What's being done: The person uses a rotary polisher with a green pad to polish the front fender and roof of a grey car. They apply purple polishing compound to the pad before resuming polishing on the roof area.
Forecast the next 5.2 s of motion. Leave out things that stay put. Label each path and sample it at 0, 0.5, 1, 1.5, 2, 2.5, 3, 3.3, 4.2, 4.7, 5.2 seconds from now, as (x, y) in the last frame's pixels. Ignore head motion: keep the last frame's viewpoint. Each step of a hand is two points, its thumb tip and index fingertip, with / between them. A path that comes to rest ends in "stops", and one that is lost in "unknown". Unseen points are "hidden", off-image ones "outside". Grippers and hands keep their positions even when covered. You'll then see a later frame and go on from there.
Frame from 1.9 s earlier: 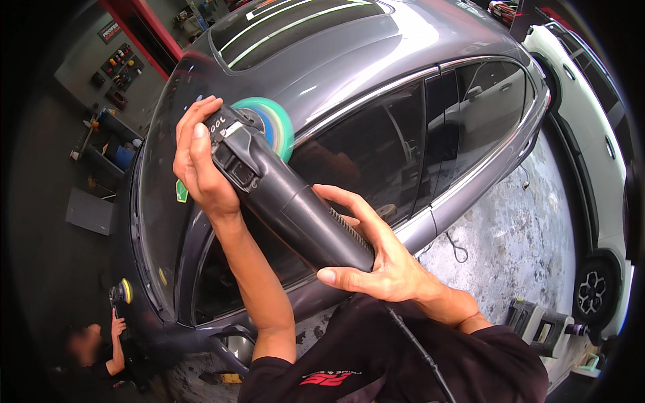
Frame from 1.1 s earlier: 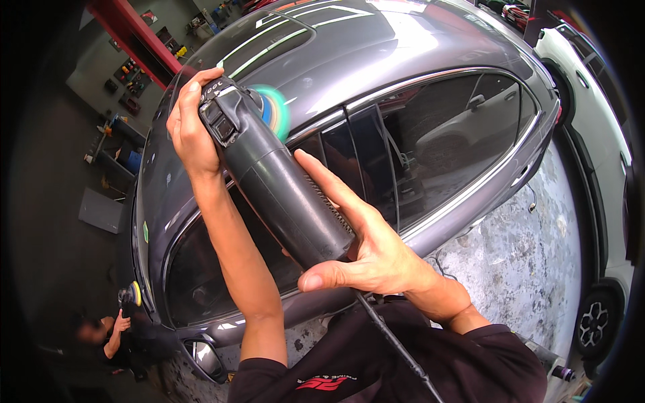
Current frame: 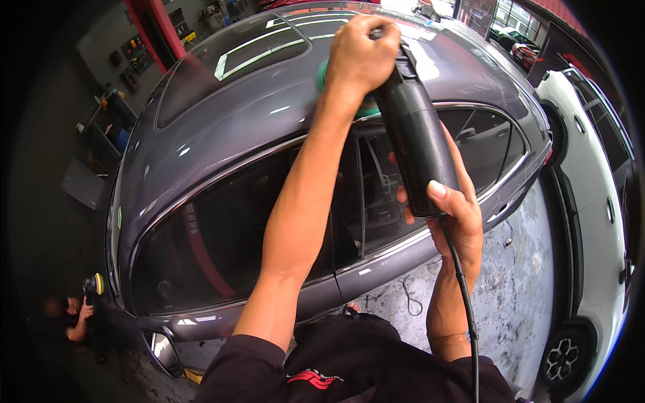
black rotary polisher with green pad: (405, 113) (399, 105) (394, 110) (414, 121) (408, 135) (384, 135) (375, 144) (364, 146) (327, 162) (305, 173) (275, 185)
left hand: (395, 28)/(394, 26) outside/(562, 378) unknown
right hand: (438, 184)/(433, 125) (445, 184)/(432, 139) (436, 178)/(413, 138) (436, 191)/(429, 144) (429, 203)/(411, 172) (407, 230)/(391, 205) (389, 242)/(375, 218) (376, 249)/(366, 222) (335, 272)/(341, 232) (312, 285)/(320, 243) (285, 295)/(300, 246)

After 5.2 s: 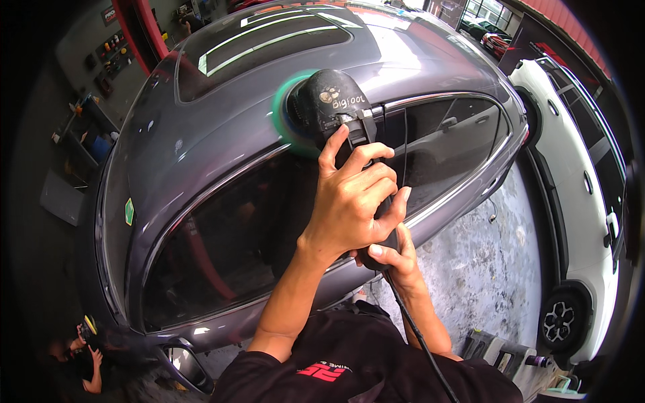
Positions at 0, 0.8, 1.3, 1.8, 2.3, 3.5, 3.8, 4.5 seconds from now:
black rotary polisher with green pad: (353, 151) (309, 190) (261, 211) (275, 210) (335, 180) (406, 146) (418, 140) (434, 134)
left hand: (398, 190)/(391, 195) (333, 181)/(331, 143) (234, 179)/(208, 135) (227, 190)/(220, 151) (308, 158)/(294, 121) (406, 113)/(390, 87) (418, 108)/(406, 83) (446, 102)/(443, 84)
right hand: (370, 251)/(362, 211) (334, 278)/(332, 223) (292, 298)/(296, 232) (321, 288)/(307, 223) (377, 259)/(356, 199) (427, 225)/(406, 175) (434, 218)/(417, 170) (447, 207)/(428, 169)

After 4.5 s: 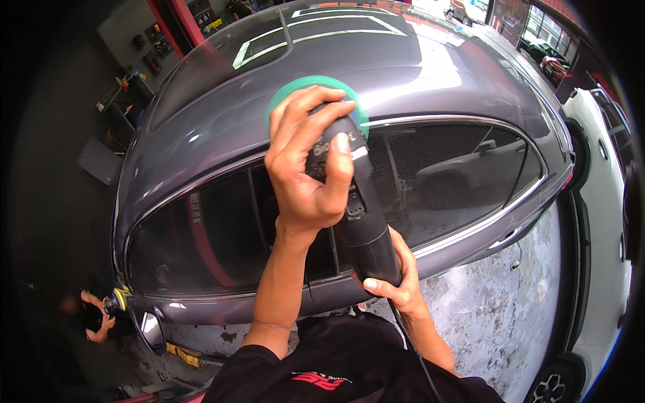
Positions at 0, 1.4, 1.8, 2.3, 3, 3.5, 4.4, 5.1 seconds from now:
black rotary polisher with green pad: (351, 186) (371, 131) (344, 125) (302, 142) (264, 153) (228, 170) (202, 185) (179, 201)
left hand: (346, 143)/(349, 111) (362, 25)/(357, 34) (342, 22)/(340, 23) (292, 29)/(307, 36) (254, 46)/(270, 47) (211, 63)/(233, 63) (181, 85)/(202, 79) (157, 111)/(178, 104)
right hand: (363, 283)/(372, 222) (398, 224)/(411, 141) (358, 226)/(385, 139) (297, 239)/(343, 152) (253, 251)/(303, 166) (211, 259)/(265, 174) (190, 266)/(234, 189) (171, 276)/(211, 208)

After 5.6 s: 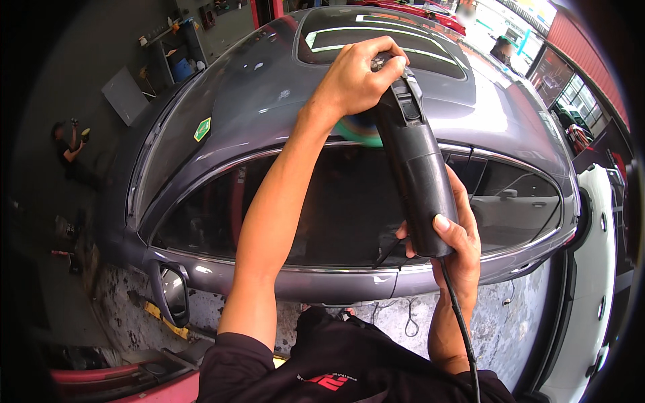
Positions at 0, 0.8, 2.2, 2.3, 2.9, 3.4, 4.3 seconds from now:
black rotary polisher with green pad: (409, 149) (320, 159) (223, 180) (223, 180) (216, 182) (273, 177) (288, 172)
left hand: (403, 60)/(403, 65) (279, 54)/(341, 55) (175, 106)/(246, 72) (172, 107)/(243, 73) (184, 110)/(227, 85) (261, 73)/(289, 78) (252, 92)/(281, 100)
right hand: (437, 219)/(438, 167) (341, 228)/(373, 175) (230, 245)/(276, 193) (229, 246)/(274, 194) (223, 246)/(267, 193) (276, 246)/(326, 193) (306, 267)/(355, 212)

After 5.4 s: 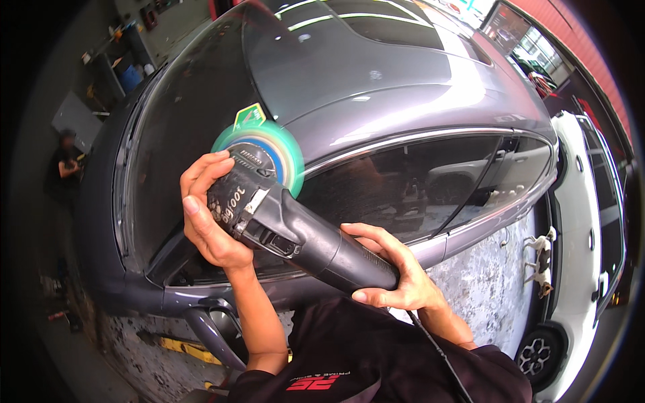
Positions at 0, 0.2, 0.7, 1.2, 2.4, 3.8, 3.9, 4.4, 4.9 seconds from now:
black rotary polisher with green pad: (294, 224) (321, 203) (359, 83) (397, 74) (509, 91) (498, 91) (493, 89) (454, 80) (419, 77)
left hand: (184, 202)/(227, 160) (206, 142)/(254, 117) outside/(326, 7) outside/(378, 5) (497, 26)/(500, 44) (476, 15)/(476, 30) (466, 10)/(468, 26) outside/(423, 13) outside/(379, 9)
right hand: (356, 299)/(347, 224) (374, 288)/(367, 205) (418, 128)/(401, 77) (442, 126)/(434, 76) (543, 122)/(527, 100) (535, 123)/(521, 98) (532, 123)/(518, 95) (505, 122)/(485, 84) (482, 116)/(456, 75)

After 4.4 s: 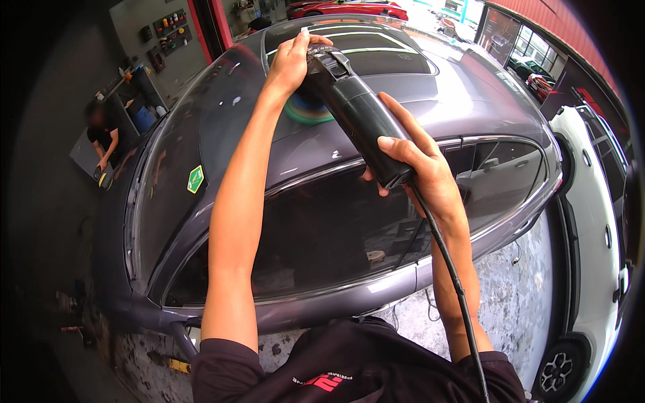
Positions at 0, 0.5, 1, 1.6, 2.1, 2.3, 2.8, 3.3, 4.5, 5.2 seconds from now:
black rotary polisher with green pad: (352, 109) (307, 120) (264, 137) (234, 155) (229, 157) (237, 149) (255, 141) (268, 133) (462, 99) (463, 96)
left hand: (302, 29)/(330, 44) (256, 48)/(283, 58) (214, 71)/(240, 74) (183, 95)/(211, 94) (189, 87)/(217, 87) (197, 80)/(225, 80) (208, 72)/(239, 73) (220, 62)/(250, 66) (434, 27)/(446, 46) (429, 25)/(443, 44)
right hand: (379, 143)/(380, 101) (327, 149)/(331, 108) (273, 164)/(282, 122) (225, 187)/(247, 143) (217, 212)/(244, 147) (228, 204)/(251, 139) (259, 177)/(273, 123) (273, 170)/(290, 118) (499, 124)/(484, 101) (501, 119)/(484, 95)

